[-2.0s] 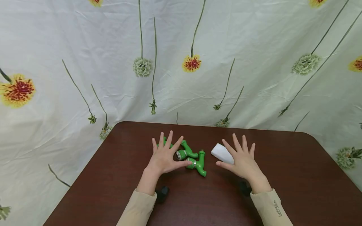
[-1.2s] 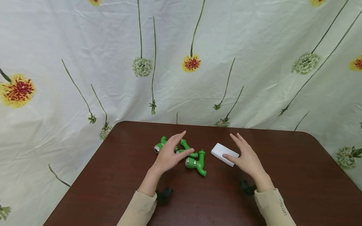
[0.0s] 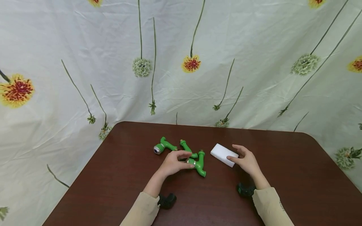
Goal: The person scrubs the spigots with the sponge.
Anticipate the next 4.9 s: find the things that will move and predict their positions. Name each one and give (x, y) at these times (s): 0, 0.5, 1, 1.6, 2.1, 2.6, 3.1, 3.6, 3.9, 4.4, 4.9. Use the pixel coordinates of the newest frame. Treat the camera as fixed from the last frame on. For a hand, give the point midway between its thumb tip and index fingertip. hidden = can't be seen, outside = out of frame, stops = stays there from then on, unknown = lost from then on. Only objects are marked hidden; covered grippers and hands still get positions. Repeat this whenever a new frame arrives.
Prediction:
green spigot with chrome cap: (199, 165) (201, 165) (201, 165) (201, 151) (203, 146) (203, 149) (204, 149) (206, 146) (205, 145) (207, 146) (204, 145)
white rectangular sponge: (225, 155) (224, 155) (225, 153) (226, 144) (224, 139) (215, 145) (215, 141) (225, 136) (211, 146) (229, 135) (214, 147)
left hand: (186, 159) (187, 164) (187, 163) (185, 152) (187, 149) (191, 149) stops
right hand: (222, 150) (221, 154) (222, 154) (223, 147) (221, 142) (213, 149) (213, 148) (221, 143) (211, 151) (225, 142) (214, 152)

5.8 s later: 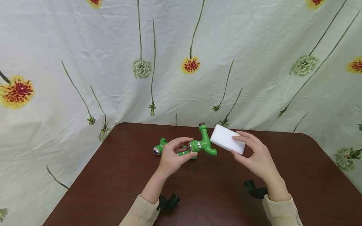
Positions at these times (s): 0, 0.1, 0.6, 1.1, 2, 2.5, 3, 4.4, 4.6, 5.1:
white rectangular sponge: (228, 139) (229, 139) (228, 141) (224, 141) (227, 135) (227, 133) (225, 136) (229, 132) (226, 134) (220, 139)

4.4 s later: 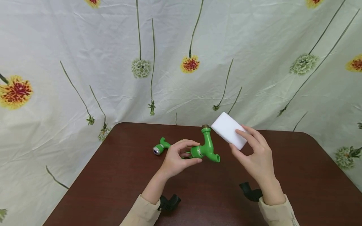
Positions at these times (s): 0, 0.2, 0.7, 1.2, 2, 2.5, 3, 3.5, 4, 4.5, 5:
white rectangular sponge: (229, 131) (226, 133) (220, 138) (221, 139) (214, 141) (219, 138) stops
left hand: (193, 152) (192, 151) (190, 148) (188, 145) (189, 147) (189, 148) (191, 150) (192, 151) (192, 152) (189, 148) (189, 147)
right hand: (226, 140) (225, 141) (221, 144) (219, 146) (212, 147) (214, 145) stops

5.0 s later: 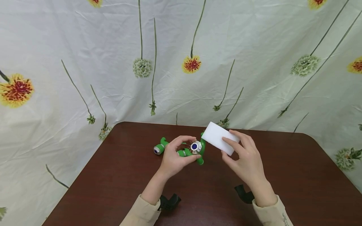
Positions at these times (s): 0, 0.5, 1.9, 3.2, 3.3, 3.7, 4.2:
white rectangular sponge: (220, 138) (220, 138) (217, 142) (215, 144) (217, 143) (215, 145) (213, 144)
right hand: (218, 145) (217, 145) (214, 148) (215, 150) (215, 150) (213, 151) (211, 152)

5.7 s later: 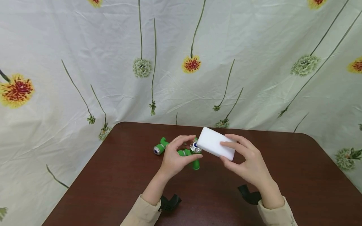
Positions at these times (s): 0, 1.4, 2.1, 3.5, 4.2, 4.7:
green spigot with chrome cap: (196, 151) (199, 154) (198, 148) (198, 144) (199, 144) (199, 150)
white rectangular sponge: (216, 144) (215, 145) (218, 142) (220, 137) (218, 137) (212, 142)
right hand: (214, 152) (214, 151) (218, 148) (217, 144) (215, 146) (212, 149)

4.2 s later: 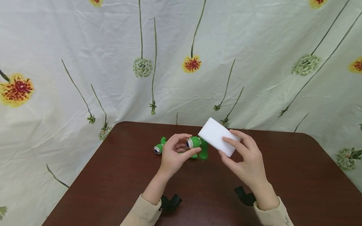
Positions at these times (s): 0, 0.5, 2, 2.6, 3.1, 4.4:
green spigot with chrome cap: (200, 144) (200, 149) (200, 138) (196, 136) (196, 135) (188, 135)
white rectangular sponge: (218, 137) (213, 142) (223, 136) (223, 138) (222, 138) (231, 129)
left hand: (188, 144) (190, 148) (182, 143) (180, 141) (180, 141) (171, 135)
right hand: (215, 146) (212, 149) (220, 145) (220, 146) (220, 147) (227, 138)

